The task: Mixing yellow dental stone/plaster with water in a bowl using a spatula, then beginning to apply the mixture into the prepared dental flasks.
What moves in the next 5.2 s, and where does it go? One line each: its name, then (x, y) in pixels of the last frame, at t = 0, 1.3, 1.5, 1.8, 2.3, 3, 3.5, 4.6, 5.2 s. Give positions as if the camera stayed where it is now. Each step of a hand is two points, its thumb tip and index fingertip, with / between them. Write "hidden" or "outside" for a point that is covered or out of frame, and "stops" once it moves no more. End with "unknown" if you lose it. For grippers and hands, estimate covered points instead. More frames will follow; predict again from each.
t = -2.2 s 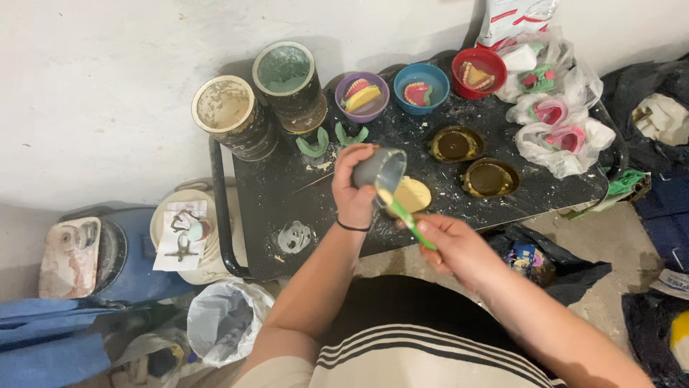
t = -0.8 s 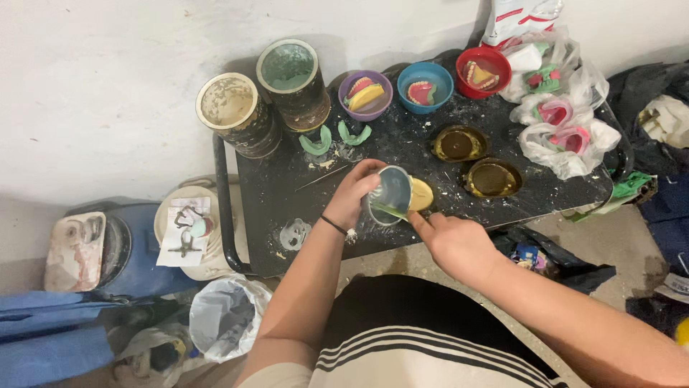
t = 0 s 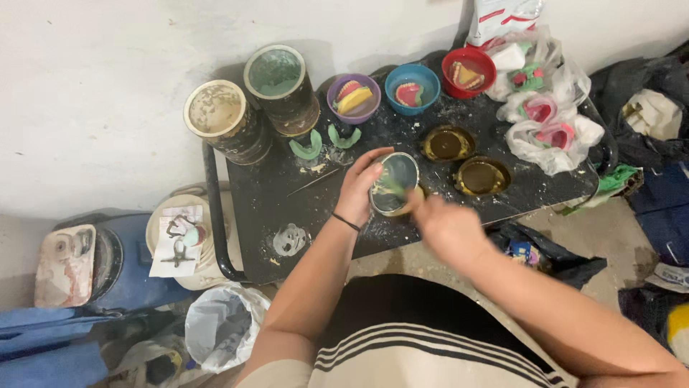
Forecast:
grey mixing bowl: (393, 182) (389, 188) (382, 179) (389, 185) (380, 183) (345, 185) (352, 199) (322, 192) (321, 190)
green plastic spatula: (403, 194) (438, 173) (422, 201) (407, 190) (418, 182) (429, 184) (371, 208) (312, 183) (317, 184)
left hand: (385, 168)/(390, 151) (366, 161)/(384, 157) (363, 154)/(375, 152) (369, 160)/(384, 159) (388, 179)/(377, 158) (324, 181)/(324, 169) (327, 185)/(337, 181) (310, 212)/(297, 198) (335, 236)/(331, 226)
right hand: (428, 217)/(418, 200) (453, 183)/(445, 170) (437, 213)/(428, 201) (435, 199)/(420, 185) (436, 197)/(430, 180) (441, 206)/(434, 192) (391, 222)/(383, 209) (328, 192)/(320, 175) (408, 221)/(411, 157)

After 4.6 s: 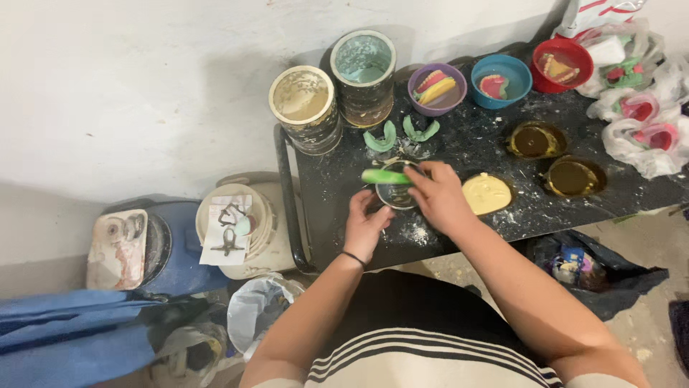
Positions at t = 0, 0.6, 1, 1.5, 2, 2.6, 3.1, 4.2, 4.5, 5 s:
pink wax denture on green cast: (494, 86) (494, 86) (494, 86) (494, 86) (494, 86) (494, 86) (494, 86) (501, 95) (507, 75) (532, 64)
left hand: (387, 208)/(370, 193) (419, 234)/(414, 223) (462, 229)/(461, 198) (476, 207)/(480, 201) (494, 179)/(484, 189) (501, 185)/(498, 175) (506, 200)/(484, 190) (469, 233)/(465, 232) (466, 235)/(463, 235) (465, 243)/(464, 244)
right hand: (411, 188)/(405, 170) (496, 221)/(504, 153) (495, 229)/(517, 165) (523, 194)/(517, 179) (522, 187)/(542, 196) (518, 184)/(521, 182) (526, 124)/(530, 139) (504, 85)/(487, 81) (514, 75)/(499, 60) (547, 64)/(541, 47)

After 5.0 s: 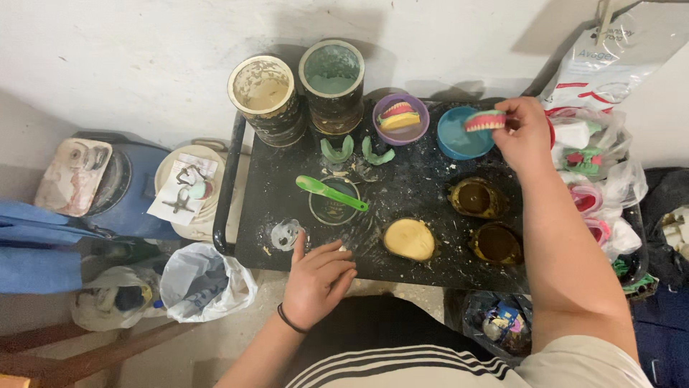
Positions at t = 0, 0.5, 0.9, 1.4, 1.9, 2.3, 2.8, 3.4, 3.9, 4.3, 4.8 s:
pink wax denture on green cast: (486, 122) (480, 126) (491, 201) (471, 301) (415, 241) (410, 238) stops
left hand: (352, 270)/(353, 271) (345, 258)/(344, 237) (336, 233)/(365, 179) (317, 214)/(337, 164) (345, 245)/(354, 201) (364, 273)/(374, 239) (394, 259)/(399, 231) (390, 255)/(402, 229) (390, 253)/(396, 220) (388, 254)/(402, 230) (389, 254)/(400, 227)
right hand: (500, 126)/(498, 108) (480, 133)/(497, 122) (495, 209)/(511, 202) (470, 308)/(488, 302) (422, 242)/(425, 228) (415, 233)/(420, 224) (431, 240)/(431, 232) (425, 245)/(425, 232) (436, 242)/(439, 228) (424, 246)/(426, 232) (431, 242)/(436, 225)

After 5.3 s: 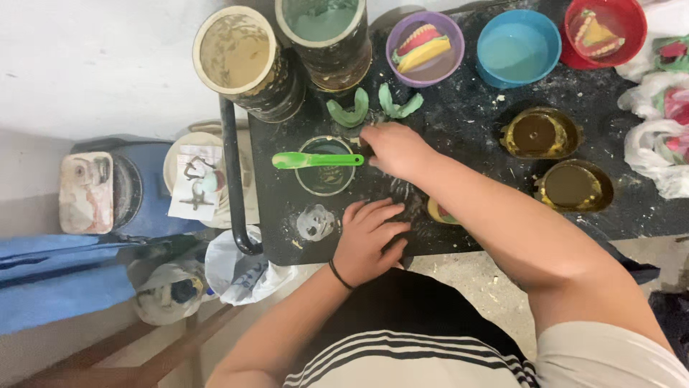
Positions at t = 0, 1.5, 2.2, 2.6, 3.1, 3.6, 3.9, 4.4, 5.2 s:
thin metal wax knife: (364, 148) (526, 191) (499, 229) (490, 259) stops
left hand: (405, 238)/(412, 226) (436, 241)/(441, 172) (430, 236)/(433, 197) (431, 242)/(446, 214) (432, 241)/(446, 213) (430, 239)/(446, 215) (430, 240)/(446, 215) stops
right hand: (372, 160)/(365, 136) (513, 195)/(504, 191) (498, 218)/(489, 206) (487, 232)/(470, 221) stops

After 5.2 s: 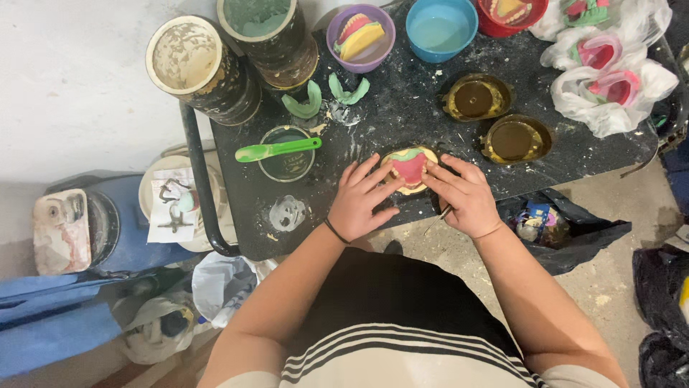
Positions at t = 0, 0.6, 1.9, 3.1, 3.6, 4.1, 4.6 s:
thin metal wax knife: (447, 210) (448, 209) (472, 183) (462, 179) (452, 193) (423, 214) (321, 176)
left hand: (399, 209)/(405, 181) (398, 208)/(403, 179) (399, 210)/(405, 179) (399, 211)/(409, 183) (398, 211)/(409, 183) (383, 225)/(389, 187) (312, 179)/(290, 113)
right hand: (440, 189)/(421, 179) (441, 187)/(422, 176) (459, 181)/(460, 163) (462, 182)/(458, 176) (456, 200)/(451, 193) (428, 217)/(421, 209) (325, 180)/(320, 172)

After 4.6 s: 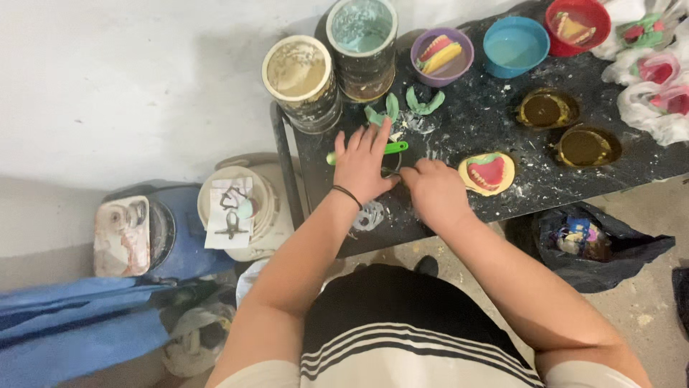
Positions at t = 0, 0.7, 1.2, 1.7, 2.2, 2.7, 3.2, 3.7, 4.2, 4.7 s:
thin metal wax knife: (407, 177) (539, 203) (527, 194) (527, 212) (509, 217) (435, 185) (450, 180) (534, 205) (537, 184) (517, 208)
left hand: (397, 180)/(387, 118) (464, 211)/(485, 162) (469, 195)/(491, 140) (487, 203)/(500, 151) (473, 213)/(487, 158) (392, 196)/(384, 125) (395, 183)/(386, 122) (480, 222)/(486, 151) (466, 233)/(465, 171) (458, 249)/(462, 191)
right hand: (411, 181)/(406, 173) (538, 210)/(539, 199) (526, 205)/(526, 193) (527, 220)/(527, 209) (507, 225)/(509, 215) (441, 192)/(434, 182) (454, 187)/(453, 179) (543, 194)/(532, 194) (532, 188)/(528, 185) (519, 218)/(519, 207)

